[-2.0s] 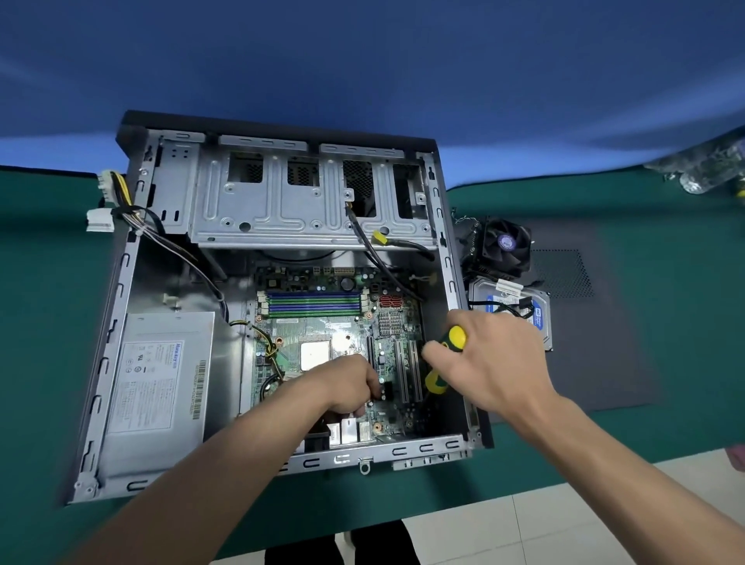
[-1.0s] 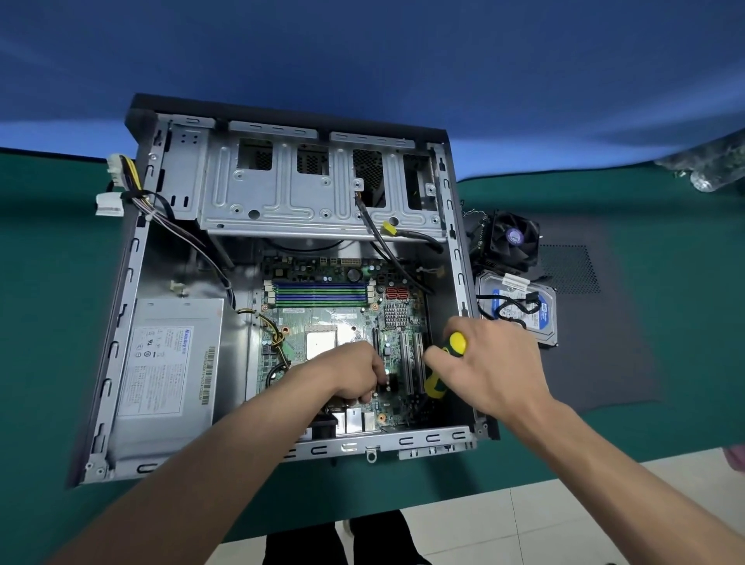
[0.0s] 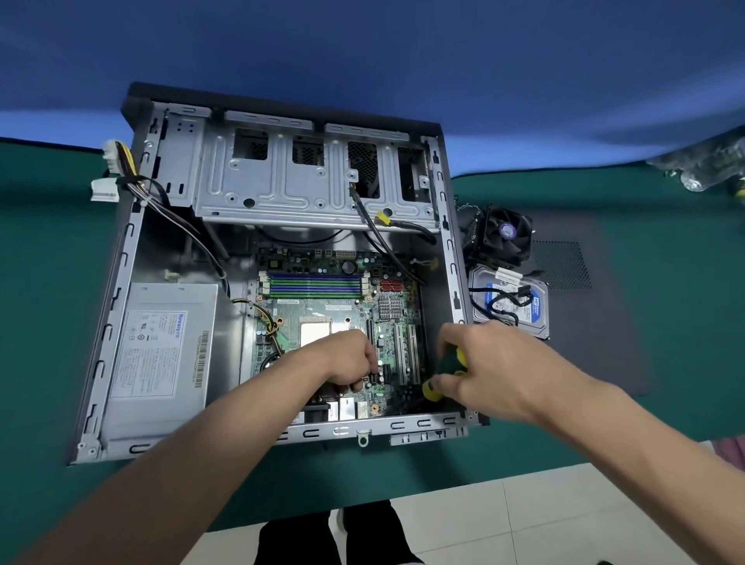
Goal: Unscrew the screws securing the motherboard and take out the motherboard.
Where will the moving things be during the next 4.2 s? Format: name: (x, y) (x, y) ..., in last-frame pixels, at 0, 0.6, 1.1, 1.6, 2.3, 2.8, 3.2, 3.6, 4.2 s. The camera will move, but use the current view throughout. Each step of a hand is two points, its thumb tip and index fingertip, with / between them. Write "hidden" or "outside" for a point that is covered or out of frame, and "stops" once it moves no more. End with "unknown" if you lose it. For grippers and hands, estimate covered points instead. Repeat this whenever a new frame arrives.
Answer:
right hand: (418, 370)/(444, 354) (435, 371)/(446, 358) (433, 370)/(440, 361) (428, 374)/(437, 362) (425, 366)/(459, 363) (434, 369)/(450, 365) (435, 375)/(452, 370) (426, 375)/(450, 371) (428, 378)/(425, 354)

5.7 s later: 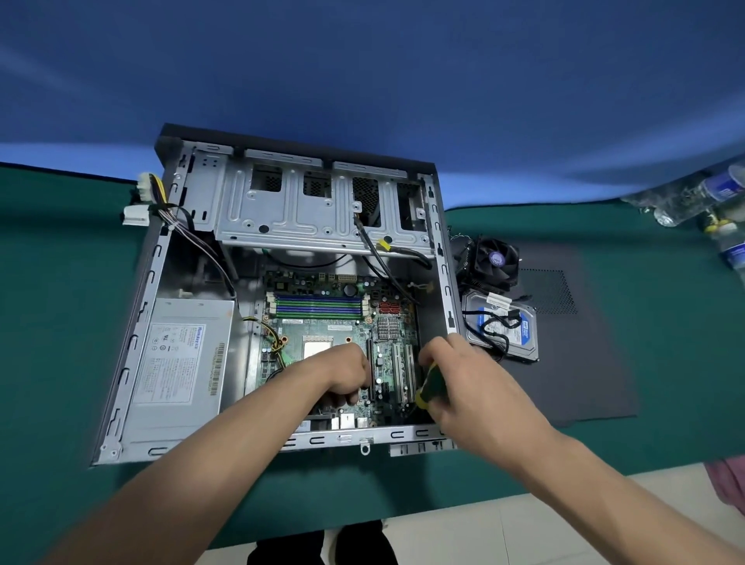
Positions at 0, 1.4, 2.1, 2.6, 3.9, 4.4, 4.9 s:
yellow and green screwdriver: (428, 390) (425, 385) (424, 387) (429, 388) (463, 360) (467, 363) (468, 368)
left hand: (355, 374)/(366, 387) (393, 409)/(405, 397) (401, 414)/(395, 409) (385, 410)/(390, 408) unknown
right hand: (416, 376)/(417, 359) (412, 367)/(421, 362) (416, 369)/(419, 364) (422, 372)/(423, 363) (471, 371)/(487, 360) (479, 367)/(492, 359) (477, 377)/(481, 355)

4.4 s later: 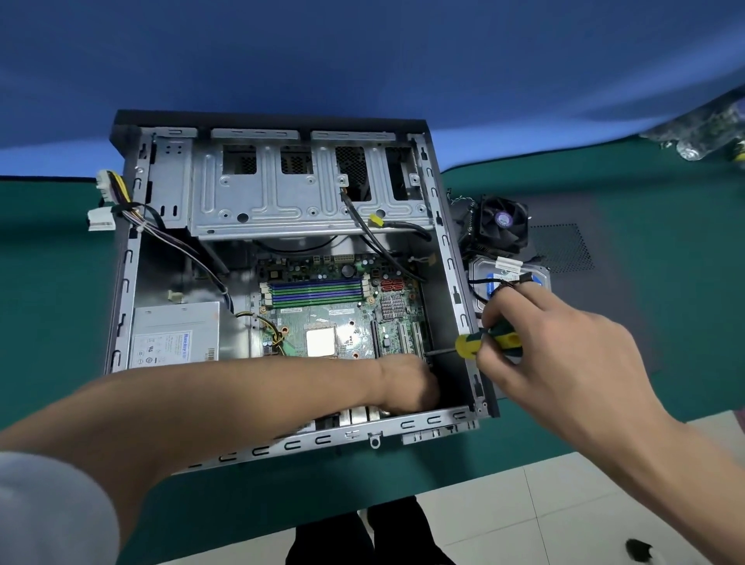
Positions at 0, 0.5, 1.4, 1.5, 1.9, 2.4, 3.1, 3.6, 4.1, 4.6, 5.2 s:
yellow and green screwdriver: (476, 345) (478, 350) (558, 337) (557, 334) (521, 301) (436, 259) (498, 264) (470, 263) (421, 264) (401, 266) (390, 284)
right hand: (490, 348)/(503, 339) (488, 359)/(491, 334) (520, 349)/(536, 363) (525, 345)/(536, 359) (501, 306)/(500, 323) (433, 271)/(434, 280) (483, 277)/(503, 287) (479, 278)/(492, 263) (425, 236)/(442, 240) (396, 241)/(414, 240) (384, 264)/(398, 258)

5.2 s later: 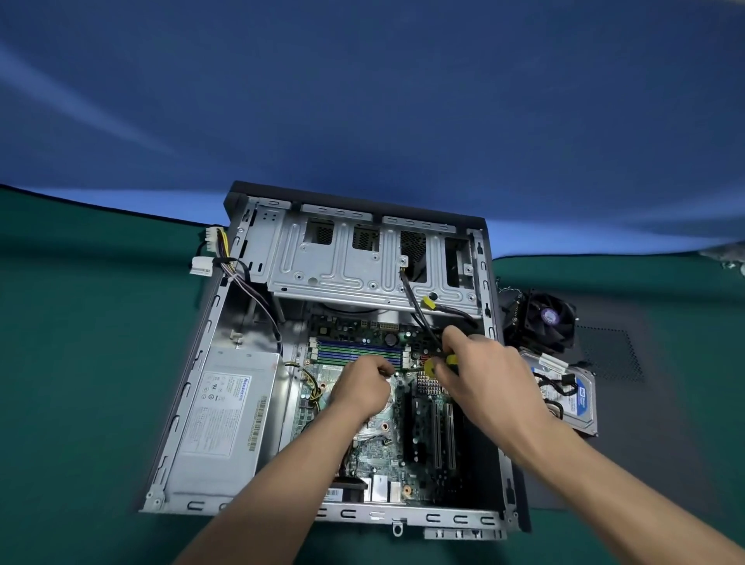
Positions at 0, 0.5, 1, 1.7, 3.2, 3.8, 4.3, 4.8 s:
yellow and green screwdriver: (434, 367) (435, 367) (427, 349) (426, 352) (432, 349) (434, 351) (439, 348) (440, 348)
left hand: (373, 380)/(394, 368) (375, 378)/(393, 367) (375, 380)/(393, 373) (374, 380)/(392, 375) (380, 378)/(392, 386) stops
right hand: (432, 347)/(445, 344) (436, 347)/(454, 347) (424, 310)/(439, 312) (418, 328)/(429, 312) (425, 328)/(439, 311) (437, 321)/(442, 315) (441, 327)/(443, 311) (445, 330)/(443, 313)

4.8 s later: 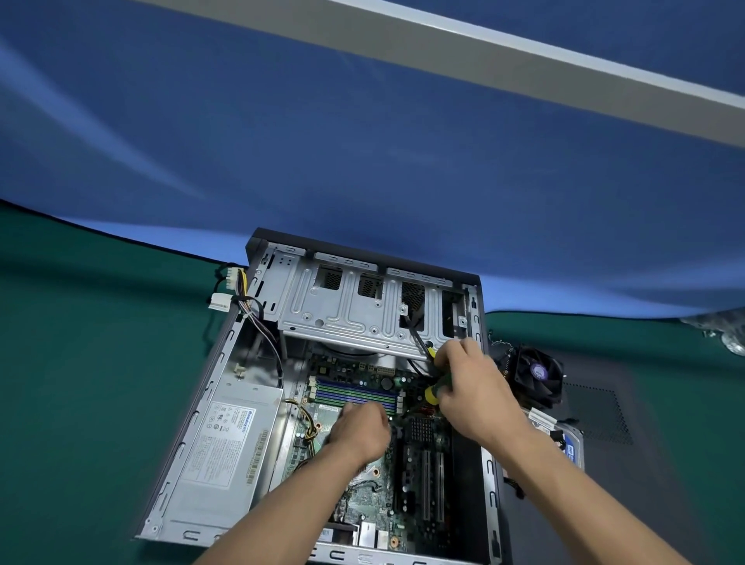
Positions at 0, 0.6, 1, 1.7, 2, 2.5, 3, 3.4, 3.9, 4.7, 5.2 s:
yellow and green screwdriver: (433, 394) (426, 393) (426, 389) (451, 398) (465, 399) (466, 402) (467, 402) (464, 404) (464, 407) (459, 407) (453, 415)
left hand: (380, 423)/(386, 425) (374, 426)/(384, 428) (378, 420)/(388, 394) (392, 403)/(405, 390) (395, 408)/(400, 400) (394, 406)/(401, 400) (393, 405)/(400, 399) (396, 403)/(403, 397) (400, 407)/(405, 396) (413, 404)/(404, 402) (395, 415)/(401, 409)
right hand: (439, 377)/(437, 361) (423, 357)/(430, 352) (428, 370)/(426, 353) (455, 387)/(458, 373) (467, 387)/(470, 371) (473, 390)/(476, 375) (475, 395)/(479, 379) (471, 396)/(475, 379) (469, 400)/(473, 382) (464, 402)/(469, 384) (453, 414)/(461, 390)

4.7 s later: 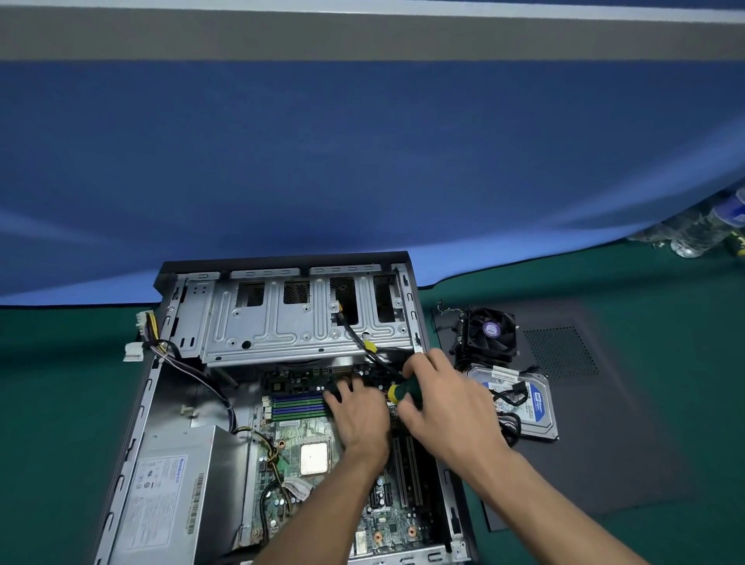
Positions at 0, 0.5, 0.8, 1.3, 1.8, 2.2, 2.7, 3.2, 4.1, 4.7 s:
yellow and green screwdriver: (398, 394) (396, 402) (396, 409) (397, 412) (450, 390) (487, 391) (514, 417) (441, 375) (484, 383) (407, 384)
small silver screw: hidden hidden hidden hidden (420, 391) (466, 394) hidden hidden hidden hidden
left hand: (374, 395)/(367, 395) (358, 411)/(364, 403) (369, 400)/(371, 394) (329, 395)/(334, 403) (392, 383)/(403, 388) (469, 394)/(485, 401) (448, 399)/(462, 424) (435, 391)/(444, 423) (463, 389)/(455, 344) (364, 407)/(359, 387)
right hand: (401, 388)/(405, 367) (394, 401)/(401, 374) (406, 409)/(415, 378) (416, 407)/(428, 413) (427, 402)/(434, 396) (461, 397)/(474, 395) (493, 420)/(500, 439) (436, 384)/(436, 393) (469, 398)/(486, 408) (407, 365)/(426, 365)

